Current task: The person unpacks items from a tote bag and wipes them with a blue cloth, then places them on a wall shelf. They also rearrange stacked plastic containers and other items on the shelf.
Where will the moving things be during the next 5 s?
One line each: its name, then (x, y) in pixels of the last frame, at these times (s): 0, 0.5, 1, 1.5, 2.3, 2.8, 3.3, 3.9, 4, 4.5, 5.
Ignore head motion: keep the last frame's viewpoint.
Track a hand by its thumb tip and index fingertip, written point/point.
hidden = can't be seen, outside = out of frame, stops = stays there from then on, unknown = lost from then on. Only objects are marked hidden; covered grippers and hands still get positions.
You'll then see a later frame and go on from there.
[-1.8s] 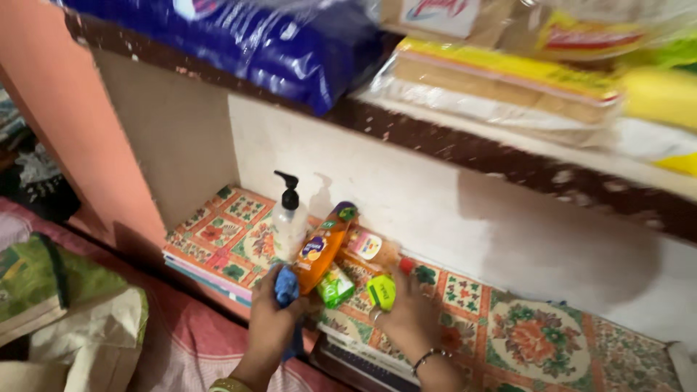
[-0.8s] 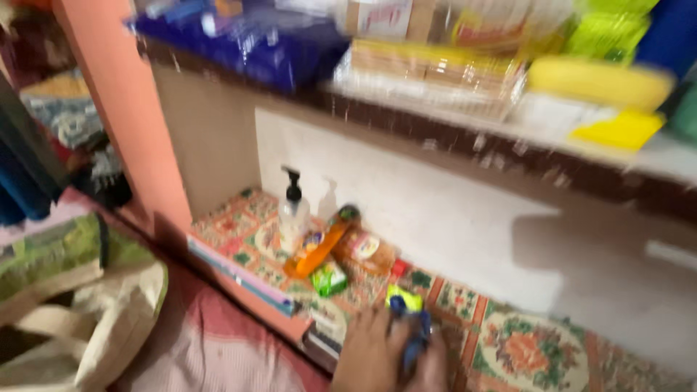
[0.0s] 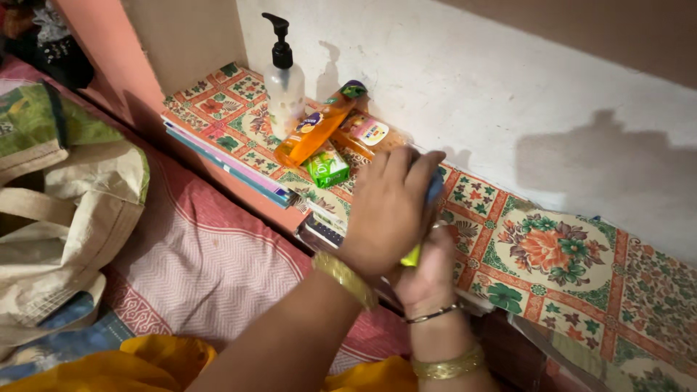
blue cloth: (435, 187) (434, 183) (434, 184) (422, 188) (457, 237) (454, 211) (422, 218) (438, 203) (433, 182) (439, 185) (447, 218)
lime-green wrapped soap bar: (412, 253) (416, 239) (426, 229) (421, 229) (425, 193) (431, 188) (437, 183) (437, 178) (428, 235) (436, 234) (445, 190)
left hand: (436, 193)/(437, 158) (424, 198)/(430, 171) (429, 194)/(429, 166) (424, 197)/(417, 172) (449, 248)/(467, 221) (448, 227)/(463, 195) (433, 240)/(429, 207) (440, 219)/(442, 201) (440, 193)/(435, 173) (443, 197)/(446, 181) (447, 240)/(459, 215)
right hand: (426, 214)/(396, 199) (436, 205)/(410, 191) (443, 202)/(417, 186) (440, 212)/(413, 198) (468, 203)/(429, 180) (461, 204)/(429, 183) (454, 188)/(426, 190) (448, 208)/(422, 195) (446, 214)/(422, 200) (453, 213)/(428, 200) (454, 202)/(429, 191)

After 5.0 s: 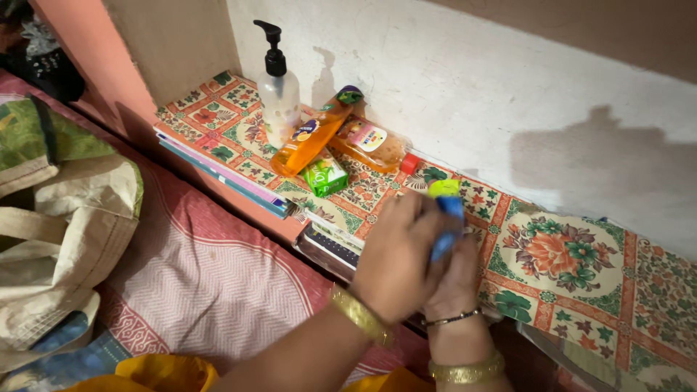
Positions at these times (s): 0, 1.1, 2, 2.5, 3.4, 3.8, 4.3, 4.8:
blue cloth: (446, 223) (446, 241) (403, 225) (432, 190) (445, 249) (420, 210) (405, 211) (387, 195)
lime-green wrapped soap bar: (443, 193) (434, 198) (427, 212) (433, 238) (431, 207) (431, 233) (418, 227) (405, 222)
left hand: (448, 246)/(460, 220) (451, 254)/(452, 230) (413, 228)/(399, 210) (437, 198)/(428, 167) (444, 265)/(444, 245) (419, 230)/(414, 202) (409, 204)/(402, 180) (401, 215)/(396, 197)
right hand: (453, 205)/(427, 194) (466, 202)/(416, 200) (450, 201)/(418, 185) (454, 209)/(405, 194) (459, 205)/(423, 201) (452, 204)/(416, 200) (389, 231)/(397, 206) (387, 242)/(396, 194)

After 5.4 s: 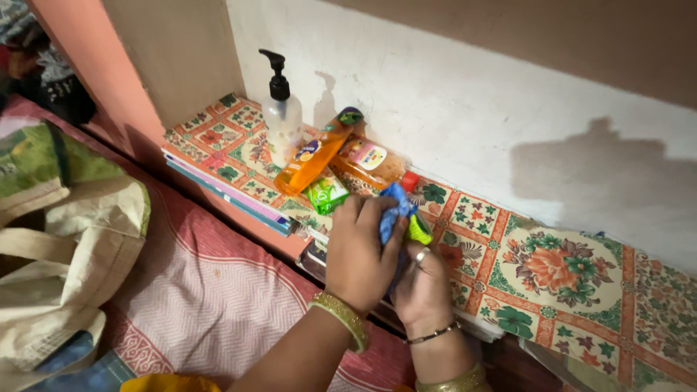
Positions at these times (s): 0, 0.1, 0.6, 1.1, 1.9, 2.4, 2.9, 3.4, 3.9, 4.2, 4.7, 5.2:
blue cloth: (394, 212) (390, 216) (413, 265) (618, 373) outside outside outside outside outside outside outside outside
lime-green wrapped soap bar: (418, 229) (418, 223) (433, 238) (574, 158) hidden hidden outside outside outside stops
left hand: (404, 226)/(394, 204) (394, 249)/(387, 220) (429, 284)/(423, 219) unknown
right hand: (410, 240)/(400, 215) (411, 233)/(400, 211) (448, 270)/(405, 246) (618, 231)/(543, 195) unknown

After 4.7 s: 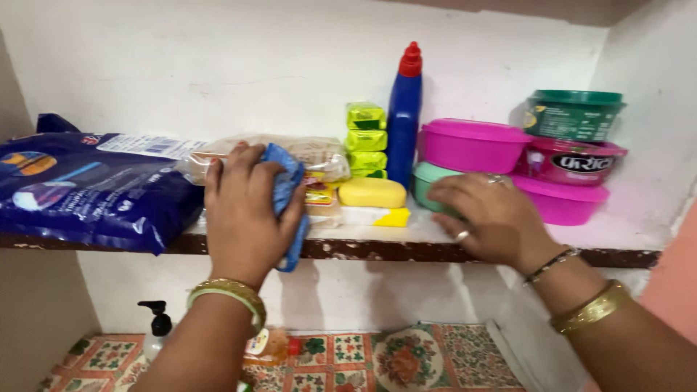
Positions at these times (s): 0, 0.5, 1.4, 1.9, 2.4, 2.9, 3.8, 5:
blue cloth: (285, 198) (466, 233) (452, 231) (444, 217) (364, 177) (373, 178) (457, 269) hidden
pink lidded container: (473, 146) (473, 146) (473, 146) (473, 146) (473, 146) (473, 146) (473, 146) (488, 158)
dark green labelled tub: (573, 115) (573, 115) (573, 115) (573, 115) (573, 115) (573, 115) (573, 115) (576, 129)
left hand: (300, 186)/(278, 169) (471, 208)/(447, 153) (464, 210)/(431, 166) (452, 189)/(431, 136) (390, 161)/(361, 107) (391, 161)/(361, 95) (446, 297)/(464, 276) (505, 170)/(459, 125)
right hand: (436, 217)/(431, 195) (532, 184)/(541, 159) (542, 175)/(615, 138) (546, 175)/(620, 142) (590, 191)/(638, 147) (590, 187)/(616, 144) (580, 182)/(615, 143) (562, 130)/(594, 97)

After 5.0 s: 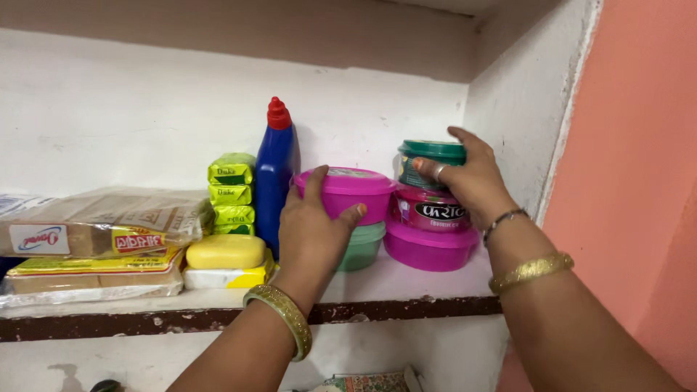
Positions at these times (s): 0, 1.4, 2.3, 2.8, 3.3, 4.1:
pink lidded container: (346, 196) (439, 147) stops
mint-green lidded container: (359, 245) (336, 219) (413, 89) (444, 90) stops
dark green labelled tub: (431, 164) (464, 109) (513, 47) (490, 33) (467, 33) (466, 32)
left hand: (364, 207)/(318, 163) (374, 245)/(357, 203) (415, 92)/(376, 72) (422, 132)/(397, 81) (429, 172)/(401, 121) (430, 191)/(404, 124)
right hand: (418, 166)/(448, 134) (451, 110)/(488, 91) (502, 35)/(551, 12) (478, 23)/(526, 1) (454, 33)/outside (471, 38)/outside

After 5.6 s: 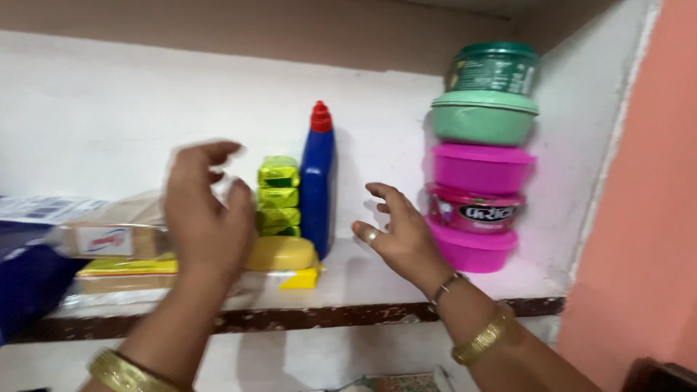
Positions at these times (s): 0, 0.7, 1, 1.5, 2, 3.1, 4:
blue cloth: hidden outside outside outside outside (231, 180) (243, 183)
blue bottle with red cap: (317, 183) (317, 183) (317, 183) (317, 183) (317, 183) (321, 178) (394, 191)
left hand: (238, 186)/(235, 152) (246, 267)/(233, 243) outside/(239, 379) outside outside (245, 205)/(238, 177) (254, 209)/(245, 179)
right hand: (355, 229)/(371, 188) (315, 230)/(343, 190) outside outside (376, 388)/(376, 367) (309, 213)/(331, 166) (384, 209)/(416, 177)

